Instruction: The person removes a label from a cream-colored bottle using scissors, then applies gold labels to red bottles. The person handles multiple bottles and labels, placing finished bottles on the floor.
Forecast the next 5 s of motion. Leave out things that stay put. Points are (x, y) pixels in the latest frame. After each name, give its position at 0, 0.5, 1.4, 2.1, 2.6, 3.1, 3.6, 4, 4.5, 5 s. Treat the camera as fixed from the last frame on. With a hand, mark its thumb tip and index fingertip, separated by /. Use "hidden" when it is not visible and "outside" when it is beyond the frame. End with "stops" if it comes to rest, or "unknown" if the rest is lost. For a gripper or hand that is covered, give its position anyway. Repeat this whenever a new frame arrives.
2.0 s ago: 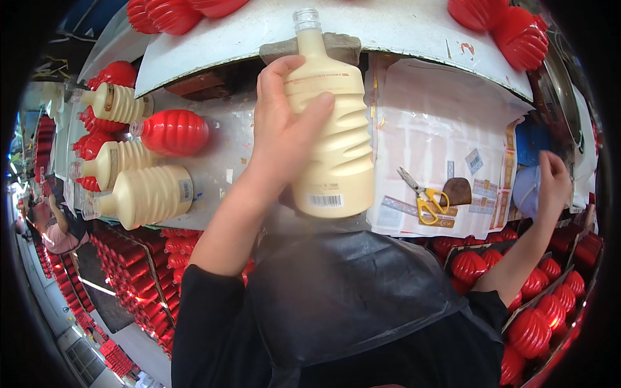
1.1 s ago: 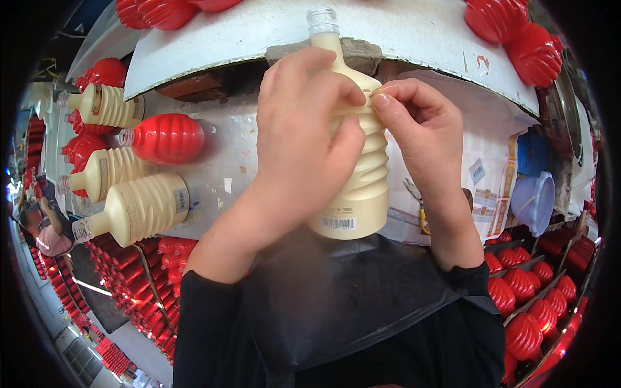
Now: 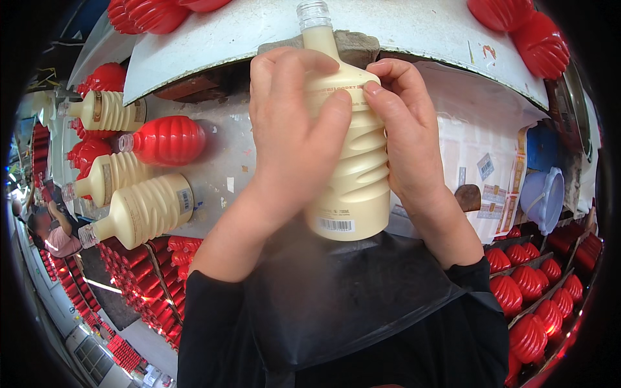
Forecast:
left hand: (339, 98)/(325, 68) (334, 100)/(323, 71) (337, 102)/(324, 72) (337, 102)/(324, 71) (337, 82)/(327, 63) (334, 85)/(335, 72) (326, 85)/(336, 71) (327, 86)/(337, 71) (337, 90)/(332, 69) (338, 78)/(338, 68)

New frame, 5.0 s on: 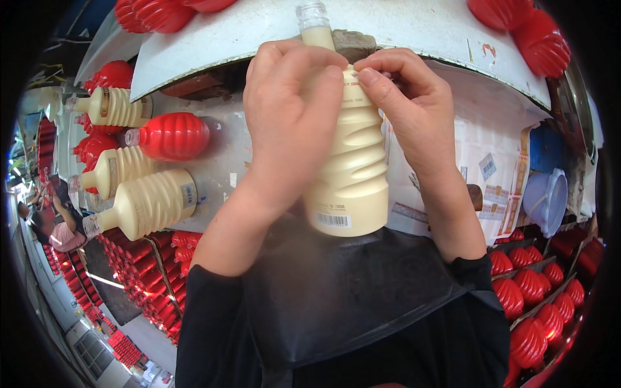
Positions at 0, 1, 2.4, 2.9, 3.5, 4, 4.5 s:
yellow-handled scissors: hidden (430, 230) (430, 230) (430, 230) (429, 196) (430, 197) (436, 193)
small label piece: hidden hidden (356, 99) (351, 96) (345, 92) (345, 93) (355, 95)
left hand: (336, 75)/(336, 66) (324, 75)/(330, 60) (339, 102)/(333, 93) (330, 97)/(326, 98) (331, 100)/(326, 94) (330, 101)/(327, 94) (339, 103)/(333, 100)
right hand: (364, 78)/(358, 69) (361, 72)/(358, 71) (366, 107)/(368, 97) (378, 103)/(380, 91) (441, 210)/(443, 190) (443, 215)/(439, 191) (433, 213)/(431, 173)

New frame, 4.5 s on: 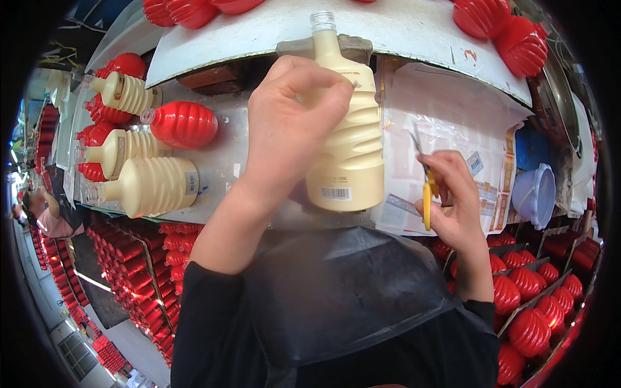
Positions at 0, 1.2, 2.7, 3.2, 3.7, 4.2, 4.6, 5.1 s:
yellow-handled scissors: (427, 178) (380, 129) (369, 141) (404, 174) (400, 181) stops
small label piece: (356, 84) (351, 86) (338, 95) (349, 101) (360, 107) (363, 98) hidden hidden
left hand: (343, 90)/(338, 89) (344, 89)/(341, 92) (334, 91)/(334, 94) (327, 88)/(341, 90) (348, 109)/(339, 109) (340, 97)/(341, 98) (323, 74)/(327, 54) (334, 75)/(322, 51)
right hand: (426, 198)/(422, 159) (395, 150)/(376, 107) (398, 158)/(372, 118) (412, 186)/(412, 170) (376, 121)/(370, 98) (368, 101)/(370, 101) (370, 93)/(367, 96) (366, 90)/(367, 87)

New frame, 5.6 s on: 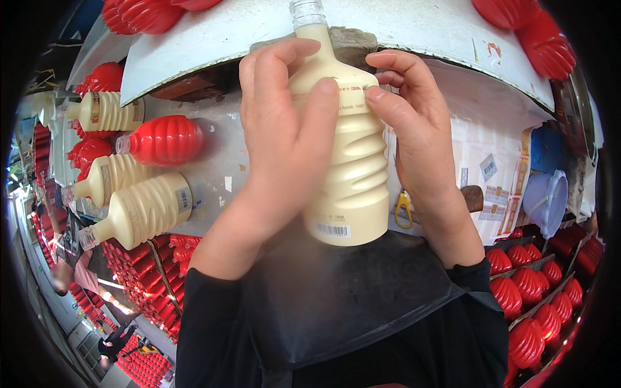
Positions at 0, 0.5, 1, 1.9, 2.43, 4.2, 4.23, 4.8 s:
left hand: (324, 87)/(308, 53) (323, 89)/(308, 56) (321, 90)/(310, 67) stops
right hand: (367, 96)/(367, 61) (370, 91)/(359, 70) (365, 86)/(354, 67) stops

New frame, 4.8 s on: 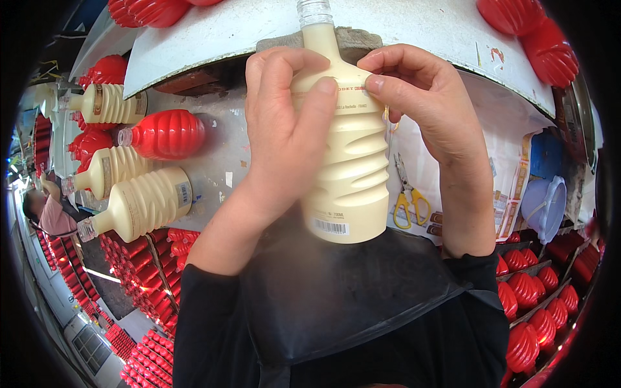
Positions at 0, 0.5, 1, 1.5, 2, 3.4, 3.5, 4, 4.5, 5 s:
cream ribbed bottle: (343, 153) (343, 153) (343, 154) (343, 155) (343, 154) (342, 150) (339, 150) (325, 197) (322, 230) (253, 280)
right hand: (366, 80)/(356, 69) (364, 78)/(356, 68) (369, 77)/(355, 68) (368, 76)/(355, 68) (375, 78)/(357, 67) (373, 84)/(359, 64) (369, 102)/(357, 68) (358, 162)/(347, 96) (351, 191)/(341, 121) (346, 217)/(352, 108)

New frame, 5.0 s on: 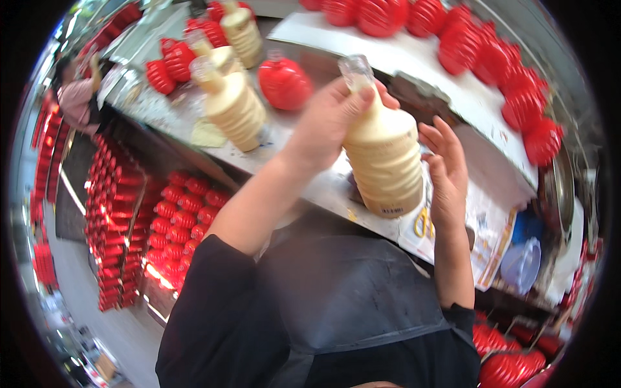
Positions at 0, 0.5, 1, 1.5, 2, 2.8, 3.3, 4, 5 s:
cream ribbed bottle: (382, 155) (254, 179) (172, 183) (147, 113) (162, 98) stops
pale yellow cloth: (208, 134) (208, 134) (208, 134) (208, 134) (206, 132) (219, 154) (238, 165) (269, 111) (229, 40)
left hand: (367, 87)/(384, 90) (199, 126)/(221, 122) (126, 158)/(139, 148) (127, 90)/(125, 88) (156, 88)/(140, 87) (240, 166)/(244, 153) (233, 159)/(254, 144) (233, 121)/(247, 120) (231, 73)/(226, 61)
right hand: (430, 154)/(436, 118) (368, 113)/(363, 91) (336, 127)/(331, 105) (244, 182)/(229, 164) (219, 164)/(221, 146) (221, 154)/(204, 129) (267, 154)/(249, 148) (246, 131)/(242, 118) (218, 67)/(222, 62)

